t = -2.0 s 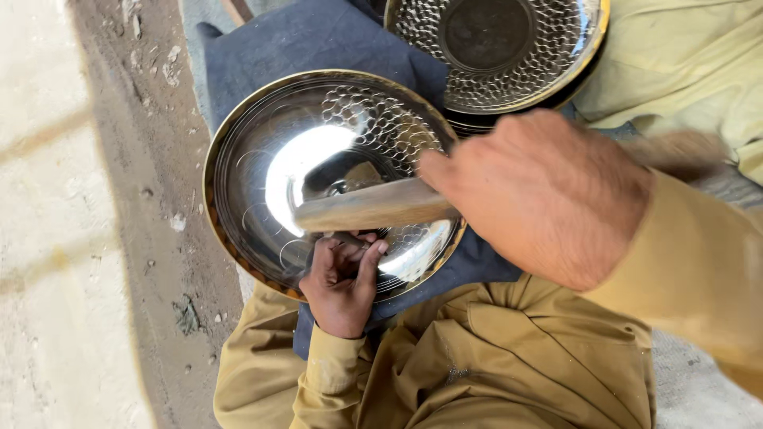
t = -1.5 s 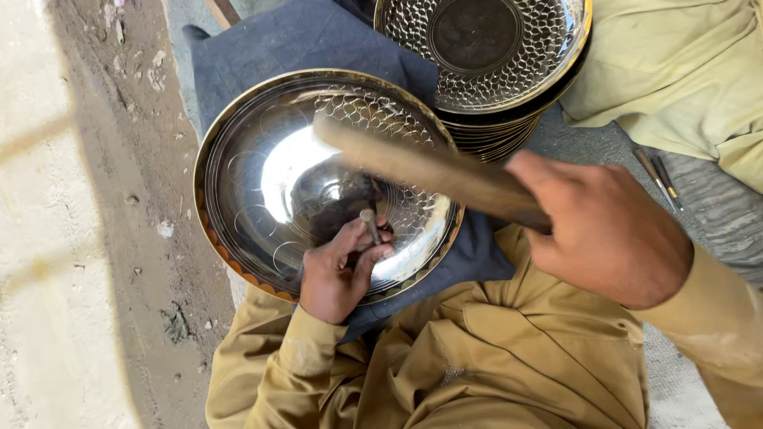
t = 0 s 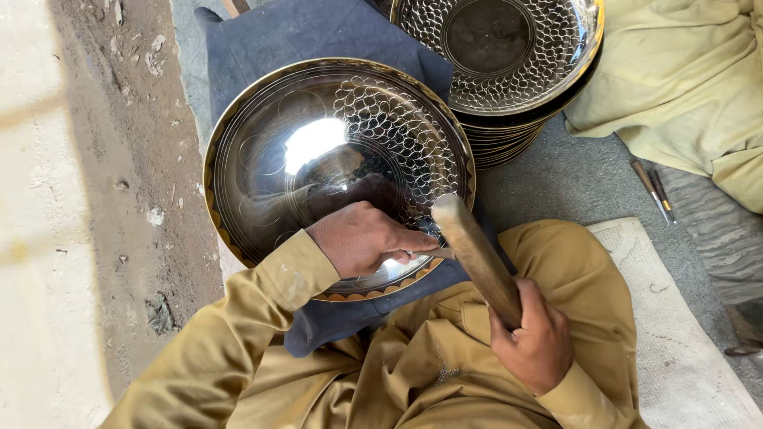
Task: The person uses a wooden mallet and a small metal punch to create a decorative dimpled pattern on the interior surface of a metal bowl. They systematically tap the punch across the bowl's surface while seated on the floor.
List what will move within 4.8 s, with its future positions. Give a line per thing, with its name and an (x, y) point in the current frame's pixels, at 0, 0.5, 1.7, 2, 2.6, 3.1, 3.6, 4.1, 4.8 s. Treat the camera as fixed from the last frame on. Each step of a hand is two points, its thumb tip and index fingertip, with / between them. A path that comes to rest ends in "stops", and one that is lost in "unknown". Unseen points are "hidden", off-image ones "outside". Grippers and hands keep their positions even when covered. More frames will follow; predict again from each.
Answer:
wooden mallet stick: (486, 269) (447, 229) (498, 266) (498, 317) (495, 266) (405, 209) (469, 201) (464, 252) (508, 258)
small metal punch: (432, 251) (236, 365) (423, 254) (273, 251) (395, 250) (336, 243) (333, 255) (383, 243) (411, 244)
left hand: (392, 255)/(437, 245) (272, 369)/(244, 353) (410, 271)/(430, 240) (312, 268)/(291, 239) (372, 274)/(400, 241) (354, 256)/(339, 247) (354, 258)/(334, 258) (372, 258)/(388, 230) (380, 255)/(413, 233)
right hand: (487, 304)/(507, 287) (449, 284)/(465, 259) (521, 297)/(538, 260) (519, 324)/(500, 283) (507, 303)/(526, 267) (469, 236)/(450, 199) (428, 199)/(418, 184) (495, 289)/(502, 247) (484, 299)/(498, 280)

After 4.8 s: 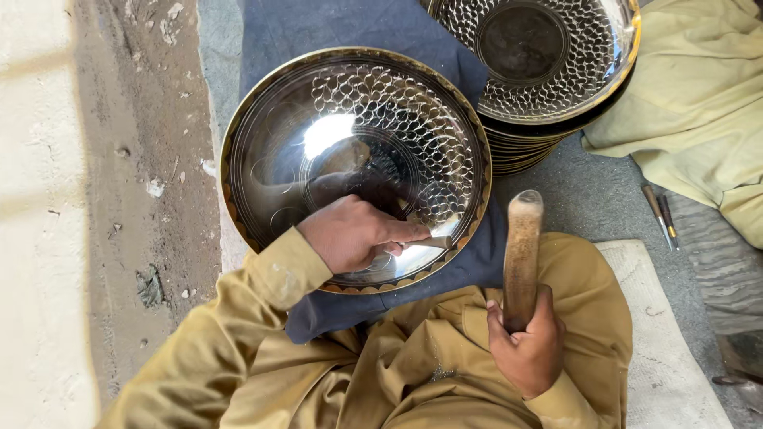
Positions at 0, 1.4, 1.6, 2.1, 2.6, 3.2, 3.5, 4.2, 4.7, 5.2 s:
wooden mallet stick: (521, 268) (423, 179) (489, 186) (476, 213) (489, 263) (475, 264) (460, 213) (459, 172) (458, 168) (509, 234)
small metal punch: (428, 242) (324, 239) (331, 241) (377, 224) (416, 237) (409, 241) (380, 225) (330, 239) (336, 238) (378, 231)
left hand: (395, 248)/(432, 231) (359, 239)/(339, 235) (359, 242)/(336, 232) (378, 237)/(379, 216) (379, 252)/(414, 226) (382, 259)/(414, 232) (375, 248)/(378, 212) (361, 246)/(338, 244) (363, 245)/(334, 239) (378, 248)/(381, 217)
right hand: (491, 305)/(508, 289) (442, 189)/(429, 155) (439, 197)/(434, 172) (528, 242)/(509, 194) (496, 299)/(518, 282) (493, 306)/(507, 273) (499, 259)/(501, 217) (434, 179)/(430, 165) (444, 180)/(432, 157) (516, 249)/(507, 204)

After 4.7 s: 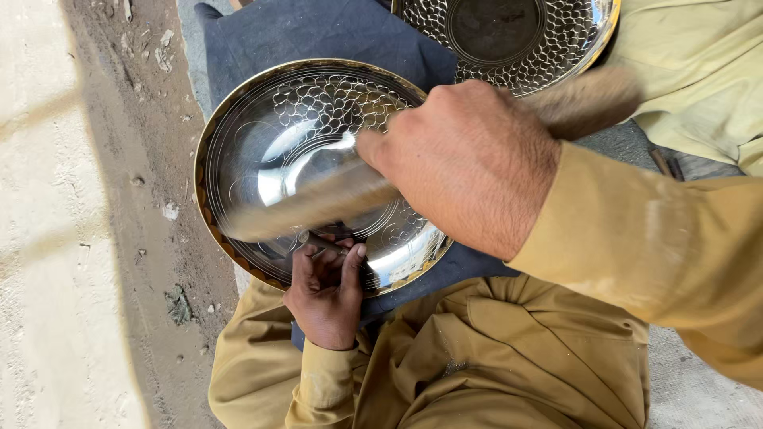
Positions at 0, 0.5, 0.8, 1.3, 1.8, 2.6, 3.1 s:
wooden mallet stick: (432, 160) (502, 220) (508, 236) (492, 241) (484, 272) (445, 190) (431, 146)
small metal punch: (330, 245) (371, 232) (406, 238) (406, 229) (419, 246) (327, 243) (287, 248)
left hand: (358, 249)/(328, 246) (373, 250)/(371, 218) (386, 257)/(407, 228) (378, 248)/(412, 220) (371, 255)/(415, 236) (351, 244)/(334, 248) (326, 260)/(313, 259)
right hand: (419, 174)/(404, 152) (512, 234)/(496, 188) (507, 288)/(521, 268) (485, 289)/(508, 270) (487, 295)/(507, 280) (431, 193)/(402, 174) (460, 197)/(473, 150)

